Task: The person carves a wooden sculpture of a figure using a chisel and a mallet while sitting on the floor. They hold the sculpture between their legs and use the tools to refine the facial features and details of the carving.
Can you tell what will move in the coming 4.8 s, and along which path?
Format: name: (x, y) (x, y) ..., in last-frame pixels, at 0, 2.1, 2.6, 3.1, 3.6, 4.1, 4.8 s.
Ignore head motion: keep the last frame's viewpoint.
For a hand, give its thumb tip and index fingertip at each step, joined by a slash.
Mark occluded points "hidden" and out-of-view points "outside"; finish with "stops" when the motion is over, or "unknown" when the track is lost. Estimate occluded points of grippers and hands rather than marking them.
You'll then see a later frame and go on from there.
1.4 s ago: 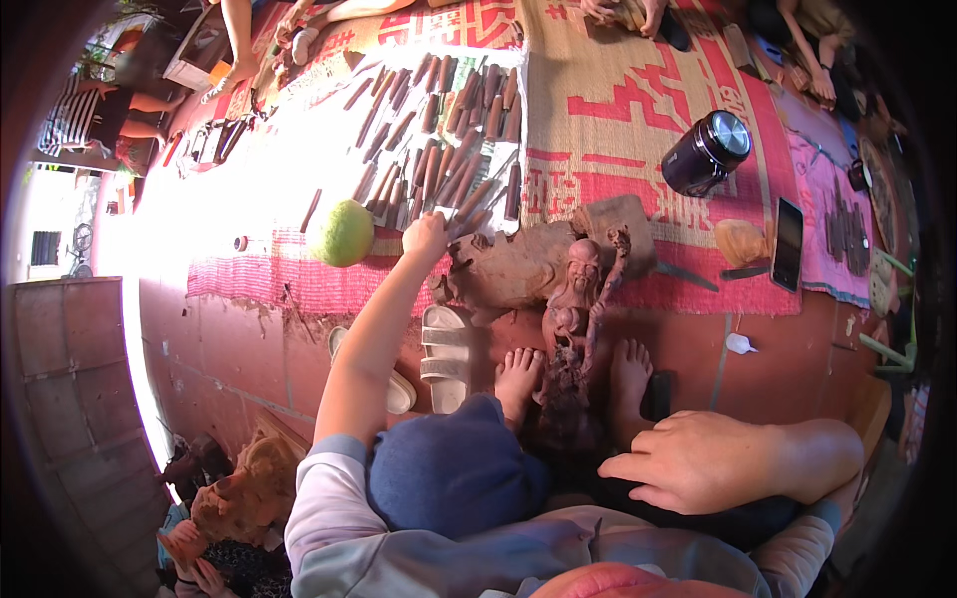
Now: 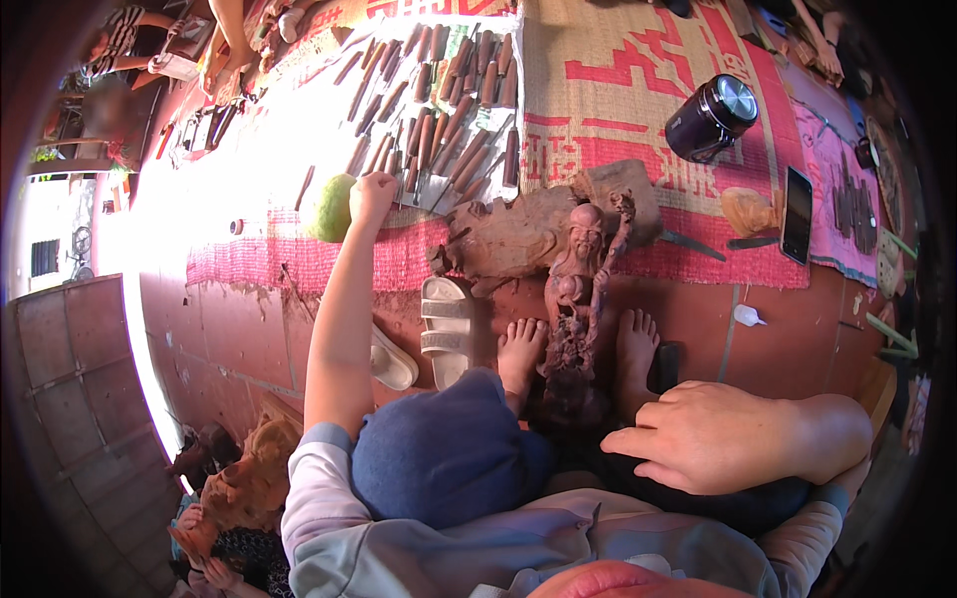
carved wooden figure sculpture: (576, 311) (576, 314) (581, 318) (577, 336) (577, 334) (578, 351) (579, 329)
thin chisel with brown wooden handle: (389, 164) (720, 299) (718, 314) (740, 328) (707, 284) (618, 316) (609, 302)
left hand: (394, 181)/(390, 174) (549, 323)/(566, 290) (558, 277)/(586, 277) (559, 297)/(579, 284) (558, 289)/(577, 280) (570, 283)/(583, 274) (564, 288)/(580, 286)
right hand: (648, 471)/(633, 448) (698, 278)/(689, 279) (701, 312)/(697, 297) (720, 332)/(717, 310) (690, 288)/(694, 263) (604, 302)/(608, 278) (589, 304)/(600, 281)

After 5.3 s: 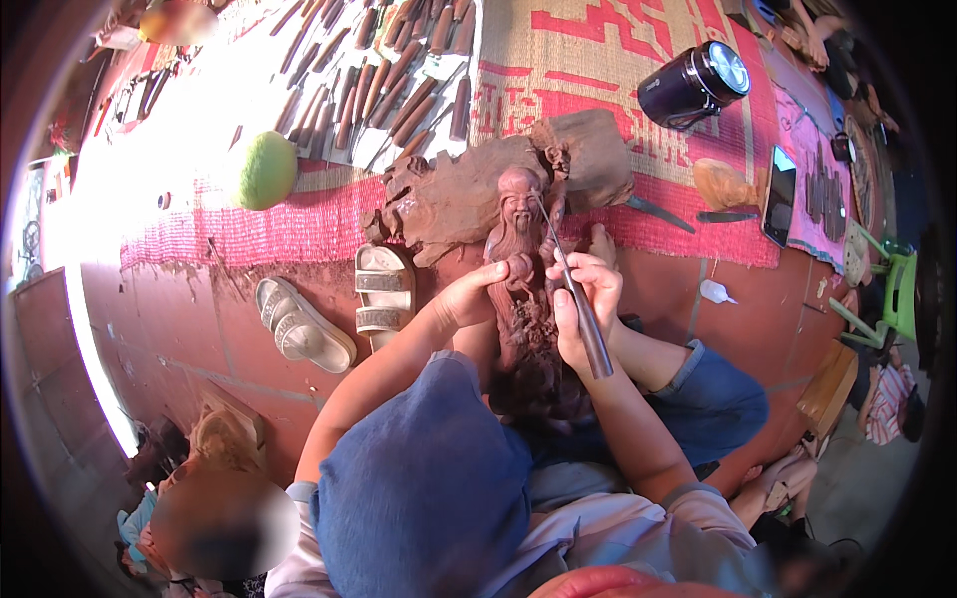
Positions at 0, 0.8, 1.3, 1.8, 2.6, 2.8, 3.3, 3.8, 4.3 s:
thin chisel with brown wooden handle: (576, 299) (538, 310) (539, 305) (588, 291) (546, 302) (534, 308) (529, 301) (539, 315) (532, 310)
left hand: (503, 256)/(514, 280) (509, 262)/(543, 259) (508, 263)/(544, 263) (505, 263)/(537, 263) (505, 263)/(534, 272) (505, 261)/(534, 273) (506, 270)/(538, 263) stops
right hand: (554, 297)/(571, 270) (508, 304)/(519, 292) (505, 299)/(519, 294) (556, 279)/(571, 279) (505, 282)/(518, 271) (495, 289)/(510, 277) (489, 274)/(504, 270) (500, 288)/(516, 290) (495, 280)/(508, 277)

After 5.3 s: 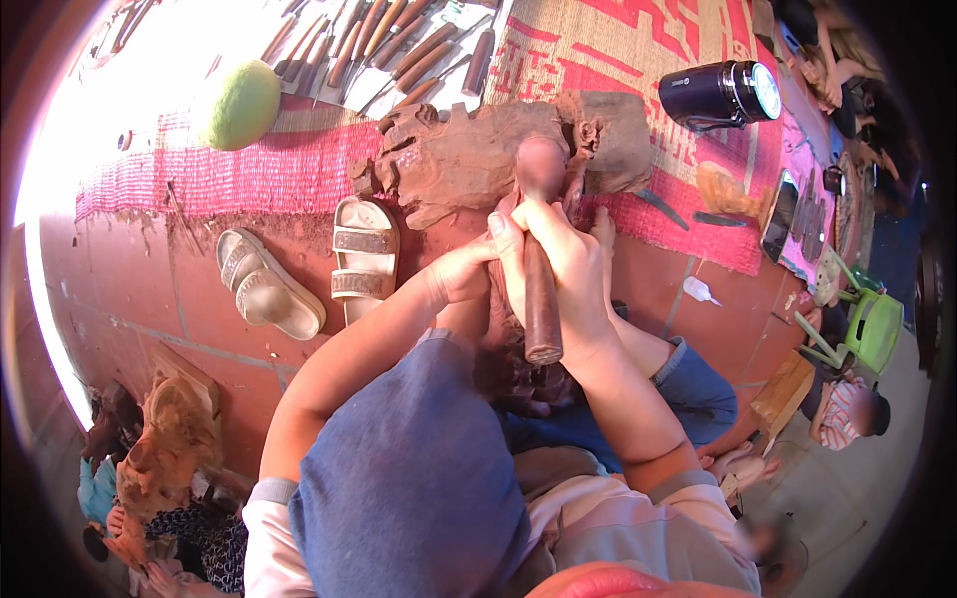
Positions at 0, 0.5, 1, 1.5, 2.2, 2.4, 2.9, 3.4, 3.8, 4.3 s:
thin chisel with brown wooden handle: (538, 274) (602, 291) (547, 291) (592, 295) (561, 298) (569, 301) (573, 286) (582, 284) (572, 262) (452, 147)
left hand: (511, 234)/(536, 234) (514, 236)/(541, 231) (512, 238)/(539, 233) (516, 236)/(543, 233) (514, 238)/(539, 239) (508, 240)/(531, 235) (502, 238)/(531, 236) (463, 231)/(476, 191) (473, 280)/(497, 249) (404, 235)/(405, 213)
right hand: (498, 223)/(515, 232) (545, 257)/(556, 260) (507, 234)/(520, 244) (533, 266)/(550, 263) (524, 270)/(545, 257) (526, 279)/(546, 264) (541, 274)/(555, 259) (538, 261)/(538, 260) (537, 233)/(520, 240) (524, 277)/(548, 234)

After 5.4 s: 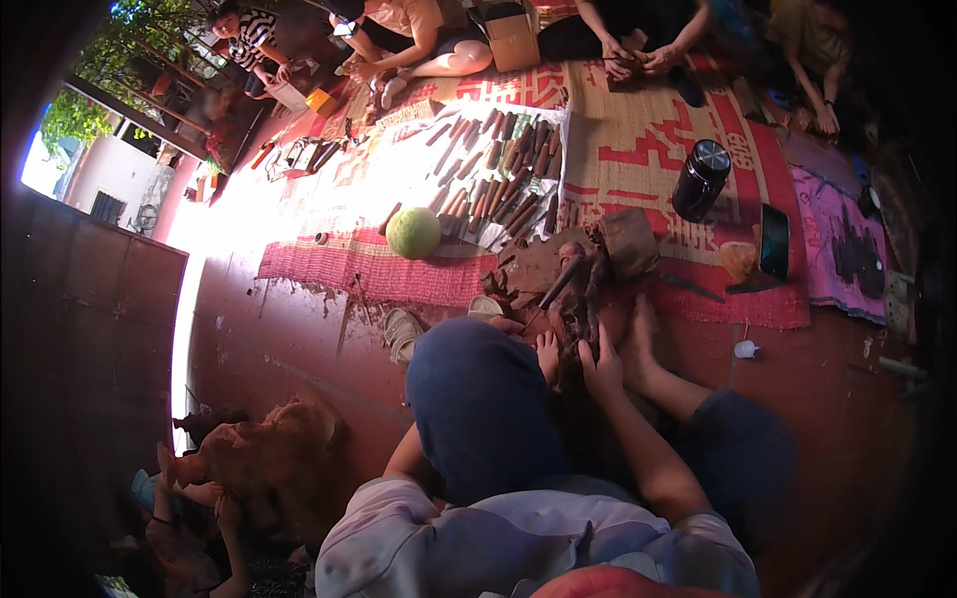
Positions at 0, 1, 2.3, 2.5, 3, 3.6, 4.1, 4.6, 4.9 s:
carved wooden figure sculpture: (579, 336) (578, 331) (718, 343) (743, 410) (584, 423) (511, 392) (499, 387) (568, 373) (562, 360)
thin chisel with brown wooden handle: (556, 287) (484, 205) hidden hidden hidden hidden hidden hidden hidden
left hand: (516, 348)/(521, 337) (485, 237)/(482, 227) (737, 345)/(700, 290) (768, 415)/(749, 334) (550, 390)/(598, 339) (473, 340)/(519, 314) (452, 345)/(504, 317) (550, 302)/(586, 303) (541, 301)/(578, 302)
right hand: (583, 343)/(600, 318) (591, 350)/(609, 324) (737, 374)/(711, 312) (755, 445)/(755, 345) (609, 448)/(636, 364) (527, 382)/(540, 337) (508, 401)/(543, 344) (585, 370)/(604, 338) (575, 372)/(593, 340)

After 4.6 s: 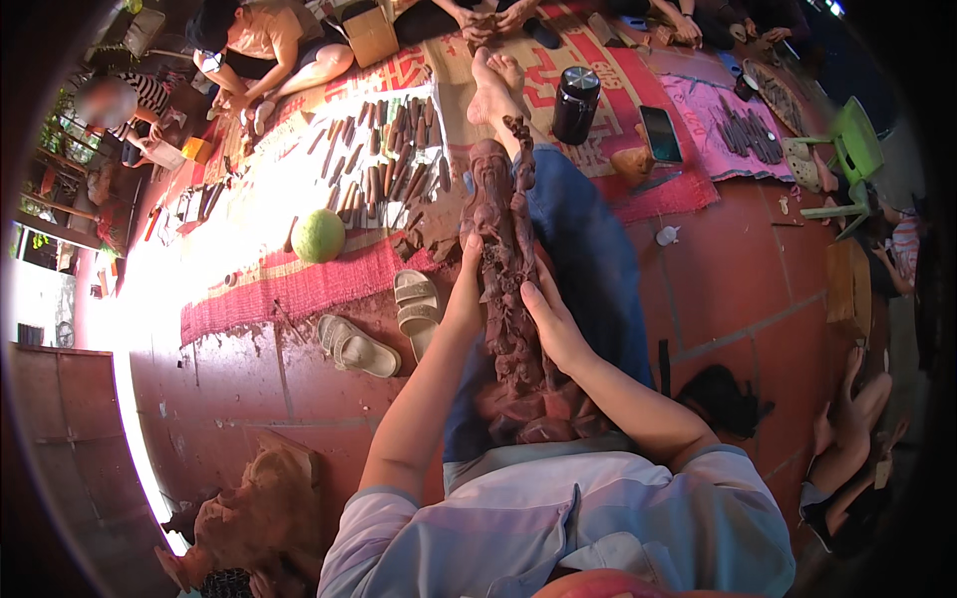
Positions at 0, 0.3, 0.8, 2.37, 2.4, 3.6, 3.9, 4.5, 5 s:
carved wooden figure sculpture: (511, 296) (501, 286) (499, 260) (533, 269) stops
slim chisel with dark wooden handle: hidden hidden hidden hidden hidden (368, 197) (371, 195) (373, 200) (405, 196)
left hand: (469, 233)/(502, 229) (461, 237)/(495, 233) (474, 200)/(502, 204) (508, 263)/(496, 252) (492, 256)/(486, 248) (381, 223)/(381, 223) (380, 231)/(374, 231) (378, 223)/(379, 221) (389, 217)/(386, 212)
right hand: (526, 282)/(531, 254) (518, 289)/(522, 261) (520, 261)/(518, 238) (597, 294)/(587, 272) (603, 291)/(592, 271) (617, 285)/(608, 278) (615, 283)/(606, 279) (619, 287)/(611, 282) (607, 281)/(598, 279)

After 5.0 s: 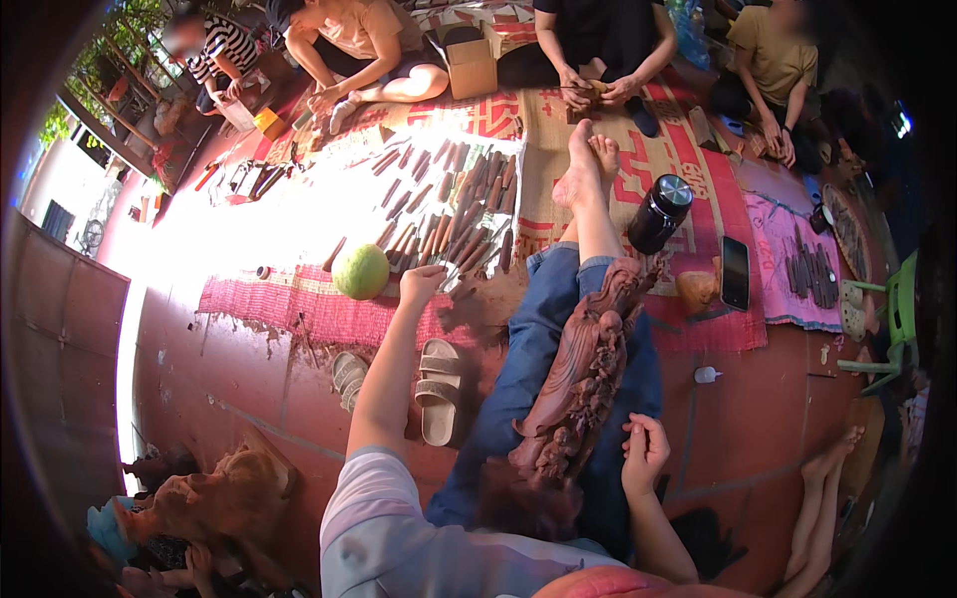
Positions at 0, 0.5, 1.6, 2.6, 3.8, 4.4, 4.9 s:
carved wooden figure sculpture: (573, 396) (573, 396) (555, 420) (605, 430) (551, 464) (518, 489) (518, 492)
slim chisel with dark wooden handle: (464, 259) (675, 431) (685, 495) (775, 401) (725, 469) (755, 475) (724, 476)
left hand: (442, 276)/(440, 268) (576, 470)/(588, 458) (575, 407)/(552, 372) (603, 451)/(591, 377) (343, 396)/(366, 405) (363, 460)/(375, 456) (365, 466)/(375, 462)
right hand: (638, 424)/(630, 419) (641, 462)/(642, 418) (662, 479)/(666, 478) (784, 361)/(786, 355) (723, 427)/(734, 431) (742, 463)/(740, 458) (685, 467)/(697, 470)

